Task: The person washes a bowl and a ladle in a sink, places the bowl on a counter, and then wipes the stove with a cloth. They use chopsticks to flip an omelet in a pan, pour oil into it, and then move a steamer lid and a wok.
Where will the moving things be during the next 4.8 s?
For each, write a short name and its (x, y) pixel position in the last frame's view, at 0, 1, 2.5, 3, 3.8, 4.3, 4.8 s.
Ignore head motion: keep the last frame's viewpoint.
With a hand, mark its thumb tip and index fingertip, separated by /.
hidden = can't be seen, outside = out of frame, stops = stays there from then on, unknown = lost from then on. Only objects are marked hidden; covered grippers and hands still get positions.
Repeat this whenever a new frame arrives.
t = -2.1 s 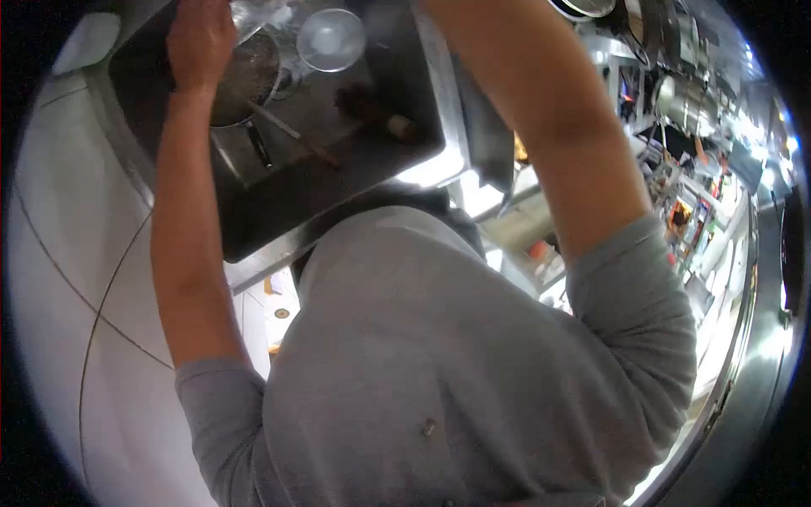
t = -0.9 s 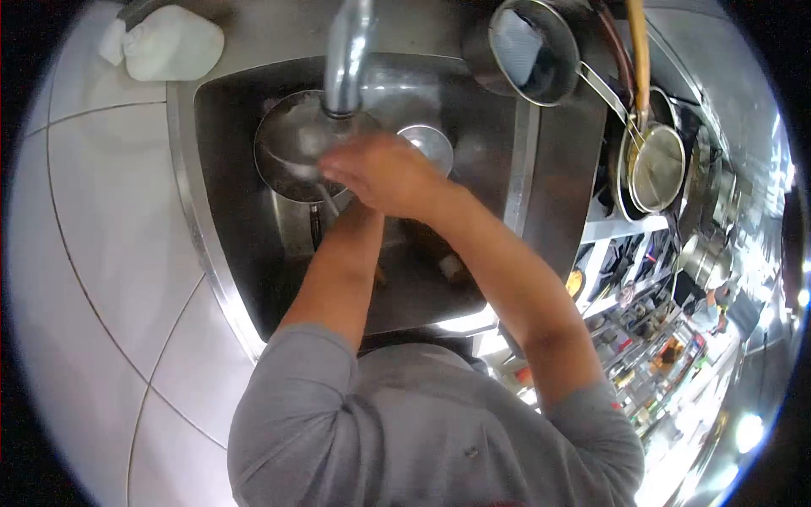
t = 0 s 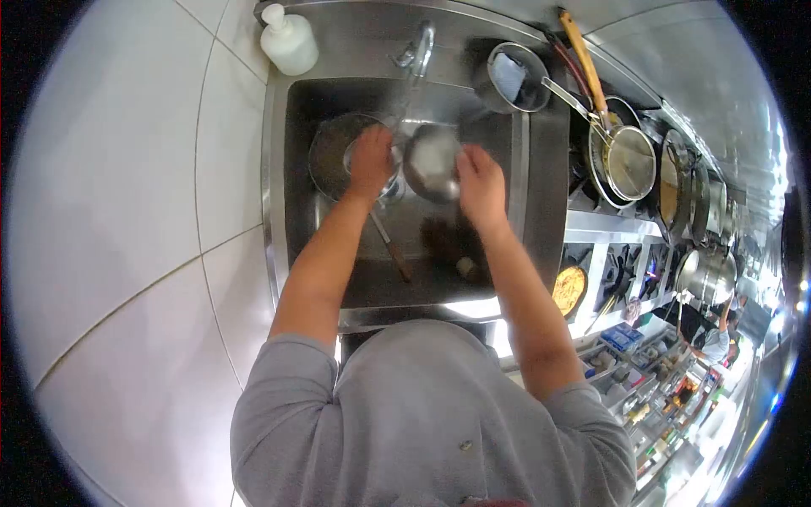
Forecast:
large steel bowl: (435, 162) (415, 125) (445, 175) (421, 166) (413, 115) (442, 184) (420, 179)
small steel bowl: (370, 161) hidden (396, 125) (379, 148) (362, 172) (379, 117) (377, 147)
left hand: (389, 150)/(387, 130) (387, 111)/(381, 112) (400, 129)/(391, 128) (378, 128)/(387, 138) (383, 186)/(378, 176) (396, 143)/(392, 136) (385, 149)/(393, 152)
right hand: (456, 157)/(454, 155) (426, 171)/(423, 165) (499, 173)/(484, 164) (471, 151)/(447, 150) (421, 126)/(414, 117) (484, 163)/(476, 159) (465, 161)/(444, 161)

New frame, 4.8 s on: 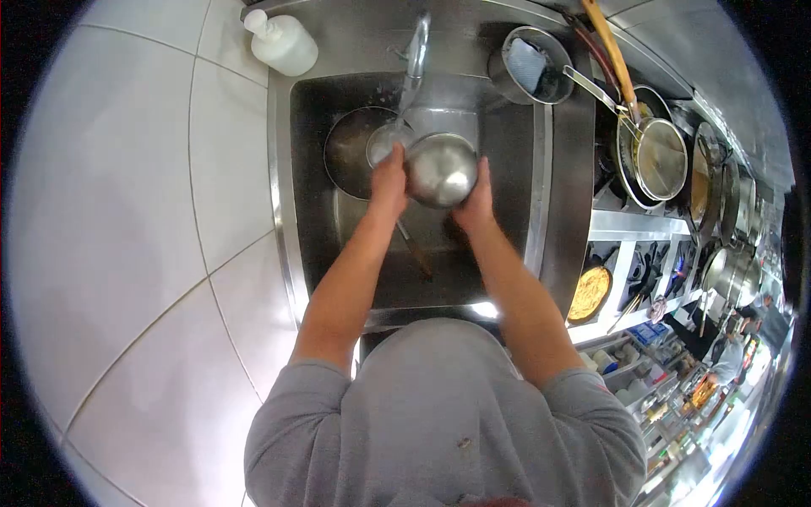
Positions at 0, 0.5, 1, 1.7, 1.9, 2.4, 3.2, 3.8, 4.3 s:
large steel bowl: (441, 170) (447, 198) (449, 230) (446, 216) (447, 187) (445, 183) (450, 201) (452, 216) (447, 213)
small steel bowl: (389, 144) (381, 140) (388, 150) (405, 138) (396, 133) (387, 138) (397, 122) (386, 154) (400, 127)
left hand: (397, 147)/(406, 148) (391, 167)/(390, 159) (396, 150)/(388, 141) (409, 125)/(403, 131) (374, 111)/(382, 114) (410, 152)/(411, 151) (393, 126)/(396, 130) (410, 185)/(410, 177) (407, 138)/(404, 131)
right hand: (482, 158)/(461, 157) (486, 175)/(471, 183) (487, 208)/(470, 214) (493, 198)/(467, 196) (495, 176)/(470, 170) (485, 172)/(463, 169) (498, 182)/(468, 179) (489, 199)/(469, 197) (489, 195)/(465, 192)

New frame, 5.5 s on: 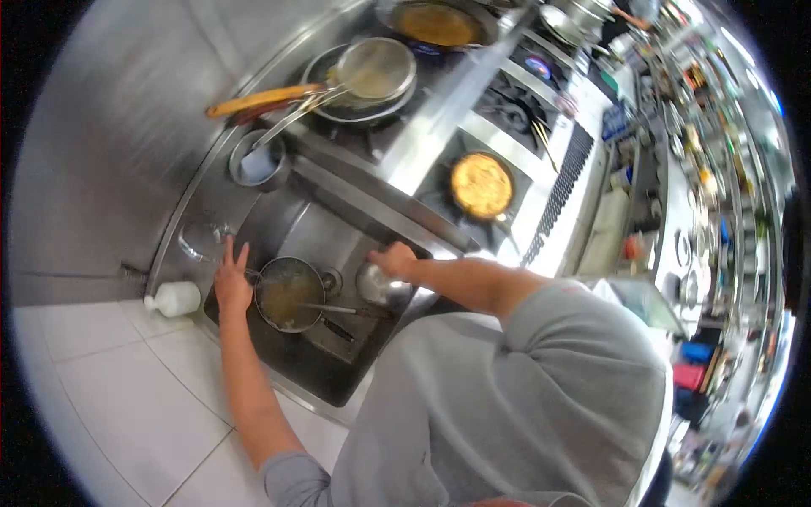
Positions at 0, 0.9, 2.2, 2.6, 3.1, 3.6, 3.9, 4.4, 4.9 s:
large steel bowl: (384, 284) (539, 313) (695, 161) (687, 124) (707, 123) (691, 109) (707, 119) (702, 118) (707, 127)
small steel bowl: hidden hidden (702, 154) (697, 121) (712, 118) (700, 108) (714, 114) (710, 142) (711, 147)
left hand: (235, 267)/(231, 244) (505, 325)/(490, 309) (624, 117)/(621, 113) (659, 104)/(655, 107) (681, 95)/(677, 99) (689, 101)/(688, 100) (708, 113)/(704, 113) (703, 112)/(701, 113) (707, 121)/(705, 121)
right hand: (368, 249)/(387, 259) (583, 332)/(576, 311) (696, 168)/(694, 169) (694, 132)/(690, 133) (711, 129)/(710, 131) (695, 119)/(696, 123) (713, 127)/(712, 130) (708, 154)/(707, 158) (707, 157)/(706, 160)

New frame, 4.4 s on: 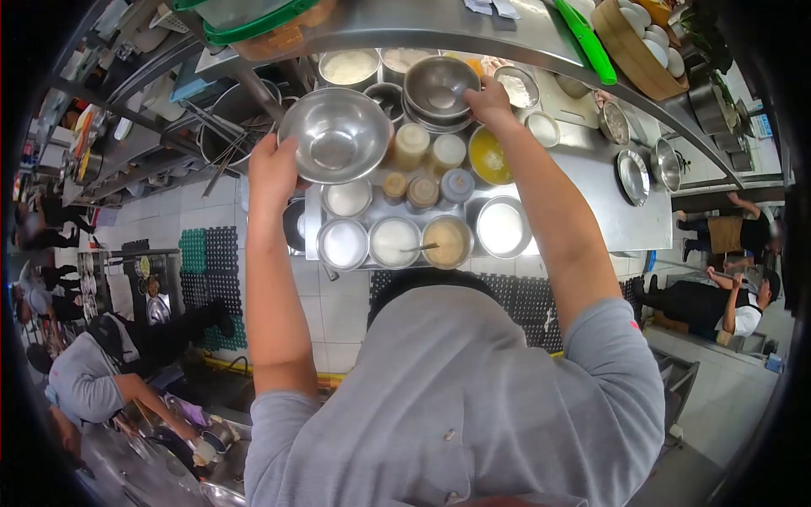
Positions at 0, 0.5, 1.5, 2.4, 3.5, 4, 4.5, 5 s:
large steel bowl: (335, 136) (349, 95) hidden hidden hidden hidden hidden hidden
small steel bowl: (441, 87) (455, 85) (542, 151) hidden hidden hidden hidden hidden
wooden chopstick: (626, 404) (626, 404) (626, 404) (626, 404) (654, 411) (666, 400) (662, 400) (668, 399)
wooden chopstick: (628, 406) (628, 406) (628, 406) (628, 406) (657, 412) (656, 411) (653, 409) (660, 408)
left hand: (294, 136)/(302, 143) (311, 94)/(311, 105) (401, 72)/(391, 65) (646, 329)/(647, 325) (669, 403)/(667, 403) (684, 394)/(682, 395) stops
right hand: (467, 91)/(469, 88) (479, 97)/(481, 98) (565, 195)/(565, 188) (603, 419)/(604, 422) (669, 402)/(668, 402) (669, 412)/(666, 413) (664, 411)/(663, 412) (671, 411)/(669, 411)

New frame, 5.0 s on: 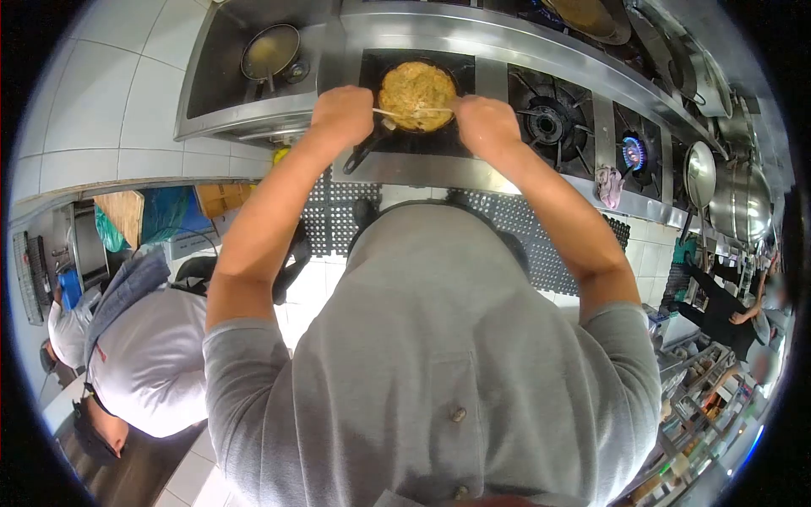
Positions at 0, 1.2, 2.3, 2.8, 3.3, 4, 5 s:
wooden chopstick: (383, 112) (371, 85) (415, 87) (414, 100) (398, 132) (374, 107) (391, 110)
wooden chopstick: (440, 110) (434, 95) (460, 98) (460, 110) (445, 128) (420, 124) (455, 100)
left hand: (360, 114)/(359, 114) (349, 94)/(346, 94) (393, 95)/(390, 93) (392, 111)/(388, 109) (371, 135)/(369, 137) (350, 117)/(347, 120) (376, 131)/(370, 135)
right hand: (469, 120)/(462, 114) (461, 101)/(455, 96) (492, 110)/(486, 107) (493, 119)/(487, 115) (478, 132)/(472, 131) (461, 127)/(452, 125) (486, 116)/(485, 112)

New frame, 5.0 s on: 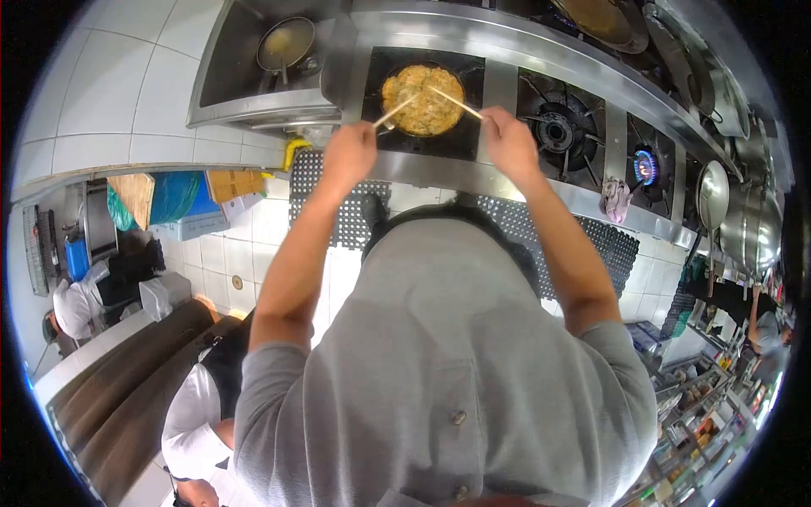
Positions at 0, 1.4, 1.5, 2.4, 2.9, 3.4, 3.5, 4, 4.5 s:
black frying pan: (423, 103) outside outside (219, 33) (229, 48) hidden outside (215, 66) (334, 60)
golden omelet: (423, 100) outside outside (216, 30) (230, 47) hidden hidden (216, 66) (336, 60)
wooden chopstick: (394, 110) (205, 246) (202, 252) (187, 243) (195, 239) (200, 234) (201, 235) (204, 242) (198, 226)
wooden chopstick: (459, 103) (204, 242) (208, 246) (198, 242) (205, 234) (209, 230) (210, 231) (216, 240) (198, 230)
left hand: (374, 132)/(369, 135) (209, 248)/(215, 255) (206, 253)/(212, 260) (195, 256)/(197, 256) (205, 251)/(206, 248) (214, 245)/(213, 236) (221, 252)/(220, 244) (213, 257)/(214, 255) (198, 224)/(202, 228)
right hand: (485, 121)/(485, 117) (241, 63)/(243, 79) (227, 53)/(229, 67) (211, 72)/(215, 84) (218, 82)/(221, 94) unknown

